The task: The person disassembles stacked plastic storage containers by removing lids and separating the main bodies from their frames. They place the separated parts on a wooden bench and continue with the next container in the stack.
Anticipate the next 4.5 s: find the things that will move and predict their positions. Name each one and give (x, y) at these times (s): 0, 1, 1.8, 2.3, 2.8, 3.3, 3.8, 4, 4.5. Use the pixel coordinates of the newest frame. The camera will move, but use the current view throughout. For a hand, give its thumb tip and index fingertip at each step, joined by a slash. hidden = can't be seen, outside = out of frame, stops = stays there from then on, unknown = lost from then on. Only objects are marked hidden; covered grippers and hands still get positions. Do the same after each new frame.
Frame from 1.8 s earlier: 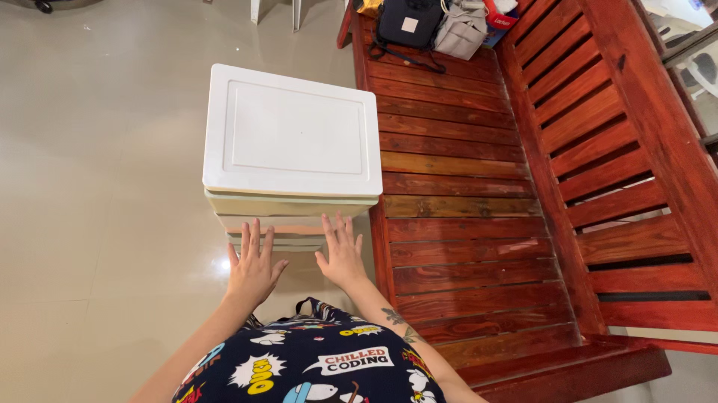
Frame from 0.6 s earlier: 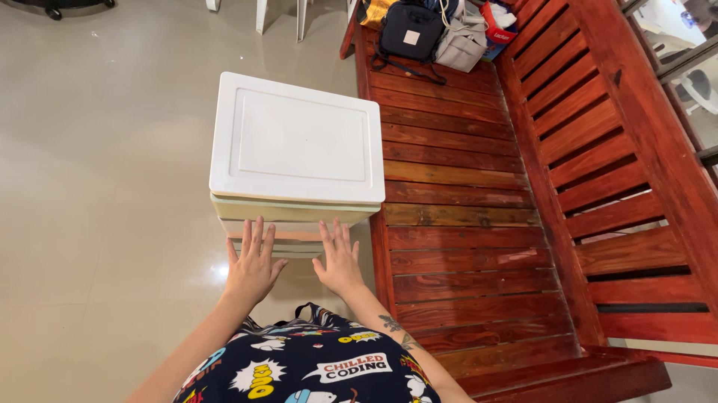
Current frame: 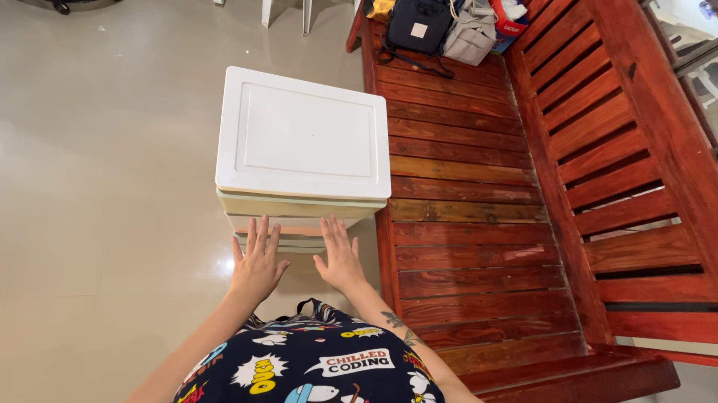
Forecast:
white plastic lid: (305, 134) (305, 134) (305, 134) (302, 137) (306, 136) (290, 141) (296, 142) (296, 142) (300, 136)
left hand: (290, 263)/(276, 225) (333, 209)/(333, 181) (383, 131)/(376, 109) (378, 127)/(370, 123) (387, 135)/(385, 123) (374, 224)/(378, 209) (370, 222)/(382, 207) (369, 219)/(373, 209) (379, 222)/(386, 202)
right hand: (315, 258)/(324, 219) (357, 210)/(359, 194) (365, 147)/(367, 137) (365, 155)/(370, 146) (365, 163)/(367, 155) (362, 215)/(363, 211) (366, 223)/(367, 215) (365, 222)/(366, 215) (374, 214)/(368, 204)

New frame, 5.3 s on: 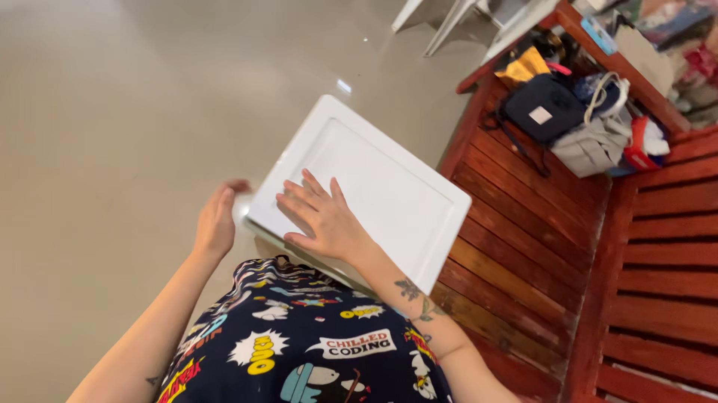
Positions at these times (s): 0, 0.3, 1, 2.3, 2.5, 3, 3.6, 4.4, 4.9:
white plastic lid: (365, 196) (388, 197) (397, 199) (379, 225) (380, 226) (372, 209) (378, 226) outside outside
left hand: (235, 193)/(247, 183) (283, 195)/(298, 191) (314, 219)/(318, 204) (329, 162)/(333, 141) (318, 161)/(326, 140) (315, 178)/(314, 171) (318, 187)/(321, 174) outside outside
right hand: (286, 240)/(280, 198) (284, 231)/(286, 204) (294, 234)/(288, 219) (325, 134)/(347, 130) (329, 124)/(345, 134) (390, 195)/(408, 177) (462, 250)/(484, 245) outside outside

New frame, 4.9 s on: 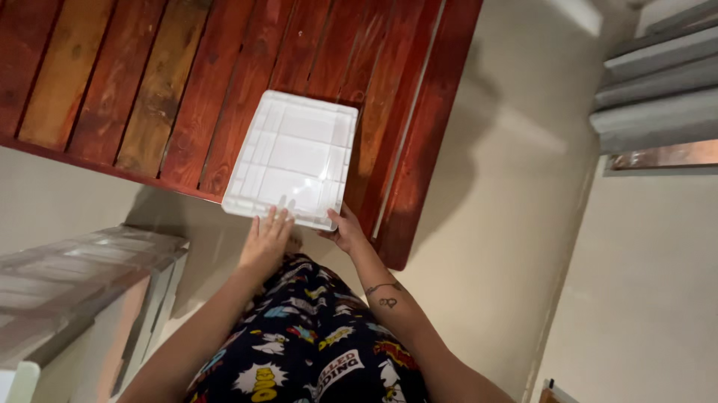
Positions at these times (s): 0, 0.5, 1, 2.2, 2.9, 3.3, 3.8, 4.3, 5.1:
white plastic lid: (295, 159) (325, 135) (344, 146) stops
left hand: (280, 241)/(291, 215) (317, 227)/(320, 211) (326, 227)/(324, 204) outside outside outside outside outside outside
right hand: (329, 210)/(332, 200) (356, 198)/(358, 194) (357, 191)/(354, 192) (37, 321)/(30, 289) (21, 324)/(63, 310) outside outside/(24, 357) (24, 374)/(41, 345) outside

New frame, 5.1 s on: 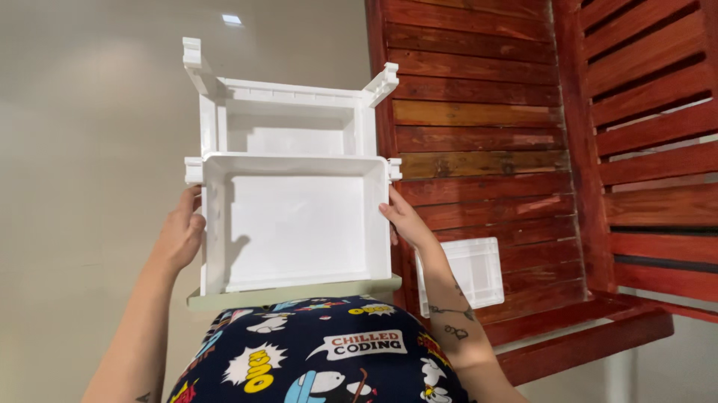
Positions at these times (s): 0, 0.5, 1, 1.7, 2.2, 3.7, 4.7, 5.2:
white plastic drawer bin: (297, 222) (289, 228) (293, 238) (337, 254) (360, 281) (350, 301) (344, 342) (326, 353)
green drawer front panel: (294, 292) (286, 301) (286, 312) (321, 311) (324, 355) (277, 361) (257, 360) (287, 299)
left hand: (201, 213)/(204, 185) (199, 218)/(196, 189) (205, 234)/(207, 200) (212, 282)/(241, 270) (216, 323)/(256, 300) (252, 367)/(267, 336) (231, 266)/(261, 289) (282, 332)/(285, 278)
right hand: (381, 204)/(380, 182) (372, 221)/(372, 199) (377, 232)/(379, 206) (406, 274)/(405, 255) (344, 298)/(357, 268) (285, 350)/(281, 341) outside/(264, 333) (310, 343)/(323, 268)

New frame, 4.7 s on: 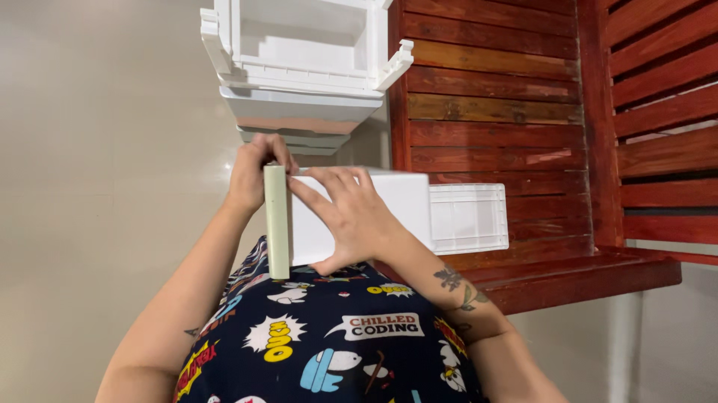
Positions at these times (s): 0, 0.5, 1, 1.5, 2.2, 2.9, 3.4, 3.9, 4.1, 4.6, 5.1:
white plastic drawer bin: (359, 215) (342, 223) (333, 227) (331, 223) (326, 223) (326, 213) (318, 218) (310, 217) (316, 222) (317, 226) (307, 220)
green drawer front panel: (277, 222) (307, 167) (299, 159) (300, 161) (293, 171) (337, 147) (355, 161) (340, 167) (341, 170) (338, 175) (333, 170)
left hand: (255, 134)/(281, 170) (302, 191)/(306, 143) (305, 181)/(315, 137) (298, 171)/(312, 133) (292, 187)/(307, 145) (263, 179)/(260, 144) (314, 189)/(305, 135) (327, 196)/(298, 138) (325, 200)/(299, 145) (314, 214)/(292, 157) (316, 241)/(305, 169)
right hand: (311, 266)/(286, 182) (327, 217)/(341, 146) (311, 188)/(353, 107) (303, 182)/(319, 125) (312, 193)/(339, 125) (417, 169)/(419, 160) (350, 166)/(344, 131) (354, 184)/(338, 149) (353, 184)/(334, 153) (351, 185)/(334, 162) (369, 177)/(356, 156)

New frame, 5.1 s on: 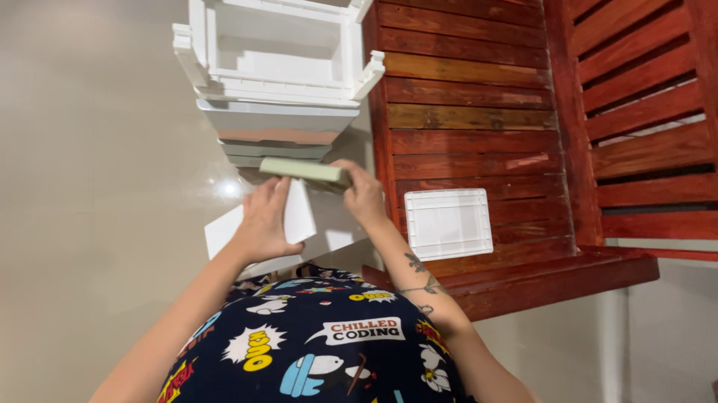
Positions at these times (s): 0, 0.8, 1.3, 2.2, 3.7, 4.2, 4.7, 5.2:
white plastic drawer bin: (289, 226) (367, 177) (395, 144) (407, 154) (423, 159) stops
green drawer front panel: (314, 176) (435, 197) (463, 207) (452, 195) (389, 98) (394, 111) (412, 102) (412, 102)
left hand: (300, 246)/(286, 175) (343, 178)/(305, 143) (362, 134)/(356, 117) (367, 146)/(363, 141) (350, 99)/(343, 107) (363, 111)/(356, 112) (376, 112)/(374, 116) (348, 136)/(344, 136)
right hand: (351, 181)/(337, 161) (457, 213)/(462, 204) (481, 221)/(482, 223) (465, 211)/(463, 216) (398, 135)/(396, 135) (392, 138)/(391, 134) (390, 135)/(388, 130) (364, 118)/(353, 117)

